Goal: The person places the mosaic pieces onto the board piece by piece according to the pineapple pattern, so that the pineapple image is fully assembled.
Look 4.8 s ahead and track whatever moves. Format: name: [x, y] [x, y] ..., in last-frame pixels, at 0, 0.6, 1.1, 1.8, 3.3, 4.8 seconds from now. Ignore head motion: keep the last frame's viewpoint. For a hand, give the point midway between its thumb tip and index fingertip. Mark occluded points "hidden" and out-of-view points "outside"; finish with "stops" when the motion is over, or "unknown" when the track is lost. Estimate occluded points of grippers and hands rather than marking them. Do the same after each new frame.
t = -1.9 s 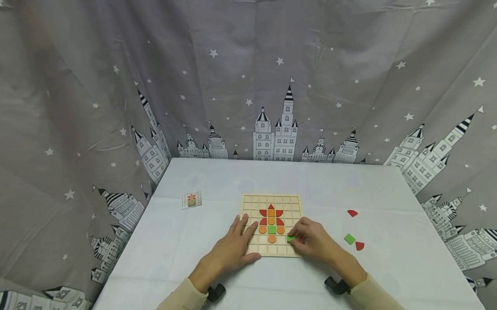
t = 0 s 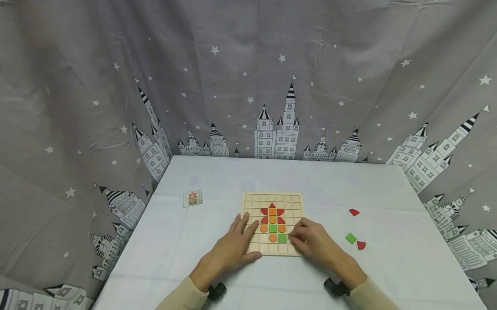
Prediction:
green square tile: [351, 238] [351, 238] [351, 238] [353, 237] [312, 227] [267, 240]
right hand: [280, 238] [317, 233] [333, 235] [336, 236] [297, 228] [257, 241]

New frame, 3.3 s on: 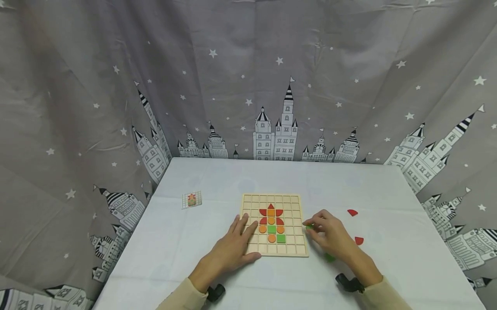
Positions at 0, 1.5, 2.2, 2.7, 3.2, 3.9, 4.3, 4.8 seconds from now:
green square tile: [310, 227] [266, 240] [262, 239] stops
green square tile: [330, 257] [330, 257] [330, 257] [330, 257] [330, 257] [330, 257] [332, 256] [325, 248]
right hand: [296, 228] [256, 242] [252, 241] [254, 240] [279, 242] [315, 259] [318, 258] [310, 250]

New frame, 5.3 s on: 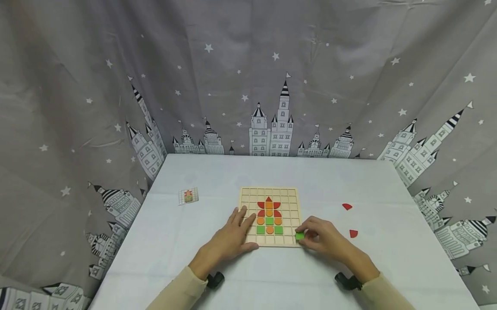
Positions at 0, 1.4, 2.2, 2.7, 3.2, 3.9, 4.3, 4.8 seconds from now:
green square tile: [300, 236] [272, 239] stops
right hand: [289, 237] [262, 243] [259, 243] [264, 240] [286, 224] [323, 206] [332, 208] [333, 208]

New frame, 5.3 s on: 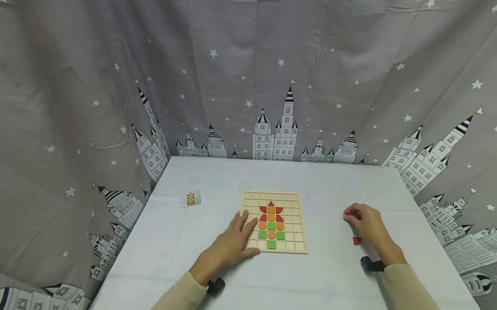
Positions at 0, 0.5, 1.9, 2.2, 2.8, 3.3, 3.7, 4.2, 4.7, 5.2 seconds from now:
red quarter-circle tile: [347, 213] [333, 218] [284, 245] stops
right hand: [334, 216] [321, 217] [275, 247] [274, 247] [271, 246] [272, 246] [286, 239] [318, 232] [341, 240] [336, 241]

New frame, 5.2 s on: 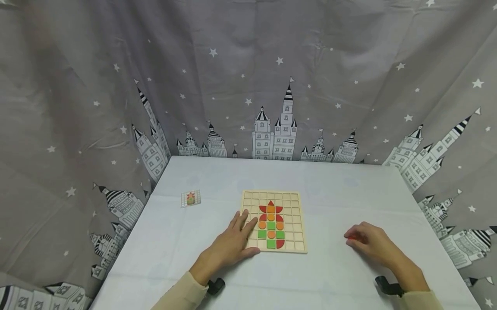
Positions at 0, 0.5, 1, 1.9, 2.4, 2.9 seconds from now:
red quarter-circle tile: [352, 237] [335, 238] [318, 236] [275, 242] [263, 244] [262, 243]
right hand: [336, 241] [322, 239] [304, 237] [266, 242] [253, 246] [252, 247]

